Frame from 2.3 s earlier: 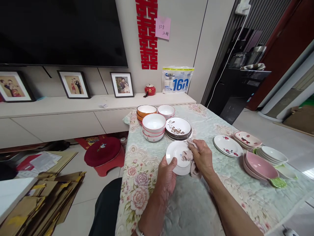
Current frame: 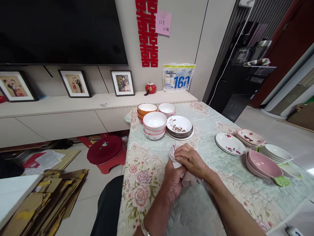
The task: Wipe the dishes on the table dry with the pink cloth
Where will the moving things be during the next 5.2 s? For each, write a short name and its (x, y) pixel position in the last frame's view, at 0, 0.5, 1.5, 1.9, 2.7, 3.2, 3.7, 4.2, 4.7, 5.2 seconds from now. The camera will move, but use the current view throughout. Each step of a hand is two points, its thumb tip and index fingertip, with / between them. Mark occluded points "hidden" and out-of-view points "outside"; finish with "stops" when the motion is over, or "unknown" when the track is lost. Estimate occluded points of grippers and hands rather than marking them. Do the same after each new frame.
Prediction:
pink cloth: (185, 168) (187, 173) (192, 168) (190, 174) (193, 168) (189, 174) (190, 175) (193, 178) (195, 169) (192, 175)
left hand: (191, 166)/(183, 151) (190, 168)/(186, 155) (190, 168)/(184, 150) (191, 170)/(186, 152) (189, 163)/(184, 154) (192, 168)/(184, 149) (192, 171)/(188, 153) (195, 173)/(191, 157) (190, 163)/(183, 152) (194, 170)/(188, 153)
right hand: (177, 155)/(174, 158) (176, 156)/(174, 160) (183, 149)/(181, 151) (177, 155)/(176, 159) (187, 148)/(185, 150) (177, 156)/(176, 160) (177, 156)/(176, 158) (177, 157)/(176, 159) (188, 148)/(187, 151) (179, 155)/(179, 157)

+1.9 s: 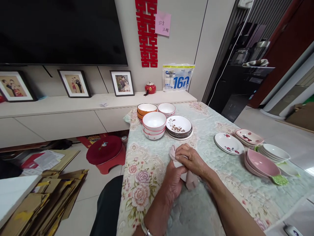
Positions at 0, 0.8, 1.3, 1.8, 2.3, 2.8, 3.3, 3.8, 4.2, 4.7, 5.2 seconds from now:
small white plate with red flowers: (185, 167) (188, 166) (185, 167) (186, 168) (188, 171) (185, 164) (187, 168) (186, 169) (189, 170) (190, 171) (190, 172)
pink cloth: (189, 174) (193, 168) (188, 174) (189, 174) (192, 178) (194, 170) (192, 175) (191, 177) (194, 178) (195, 178) (196, 177)
left hand: (190, 169)/(186, 152) (188, 163)/(183, 154) (191, 168)/(184, 149) (192, 170)/(187, 153) (194, 173)/(190, 157) (189, 163)/(182, 152) (193, 170)/(188, 153) (194, 172)/(191, 157) (197, 174)/(193, 157) stops
right hand: (177, 156)/(176, 159) (186, 148)/(184, 151) (176, 156)/(175, 160) (177, 156)/(176, 158) (177, 157)/(175, 160) (187, 148)/(186, 151) (178, 155)/(178, 157) (176, 156)/(175, 159) (180, 154)/(179, 156) stops

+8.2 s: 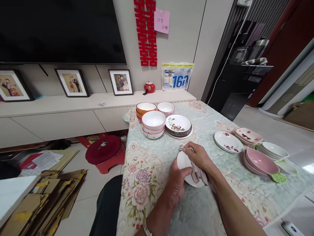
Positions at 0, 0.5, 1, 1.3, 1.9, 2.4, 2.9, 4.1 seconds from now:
pink cloth: (197, 171) (195, 176) (194, 177) (197, 172) (196, 175) (197, 177) (197, 177) (197, 173)
right hand: (184, 148)/(184, 151) (179, 153)/(179, 155) (178, 154)/(177, 157) (183, 148)/(182, 149) (180, 153)/(179, 155) (178, 156)/(178, 158) (179, 155)/(178, 157) (182, 151)/(181, 154)

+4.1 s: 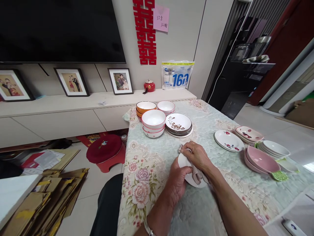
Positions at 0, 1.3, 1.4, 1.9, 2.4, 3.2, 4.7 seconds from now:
small white plate with red flowers: (192, 170) (182, 160) (181, 159) stops
pink cloth: (197, 172) (195, 175) (196, 176) (195, 176) (195, 178) stops
left hand: (194, 170)/(191, 158) (178, 152)/(178, 148) (178, 152)/(177, 147) (178, 153)/(176, 147) stops

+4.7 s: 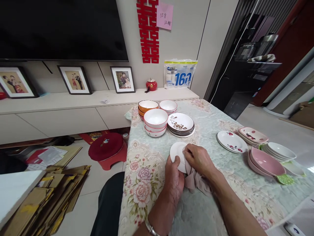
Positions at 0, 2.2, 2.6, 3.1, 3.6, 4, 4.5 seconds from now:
small white plate with red flowers: (182, 157) (184, 151) (185, 152) (187, 154) stops
pink cloth: (196, 180) (200, 168) (203, 170) (196, 162) (199, 167) (199, 171) (200, 172)
right hand: (186, 151)/(186, 154) (192, 148)/(189, 143) (194, 145)/(191, 142) (191, 145)/(187, 144) (188, 149)/(188, 151) (187, 156)/(186, 159) (183, 158)/(185, 163)

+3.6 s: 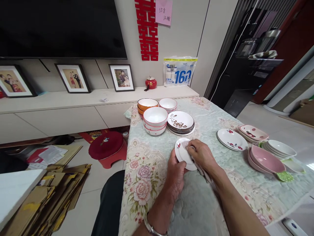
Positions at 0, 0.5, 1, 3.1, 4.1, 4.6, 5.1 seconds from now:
pink cloth: (199, 165) (199, 169) (200, 170) (196, 172) (199, 167) (200, 172) (201, 171)
right hand: (188, 147)/(187, 149) (186, 154)/(186, 157) (183, 156)/(184, 161) (181, 155)/(179, 154) (190, 147)/(188, 147) (182, 155)/(184, 161) (183, 153)/(188, 159)

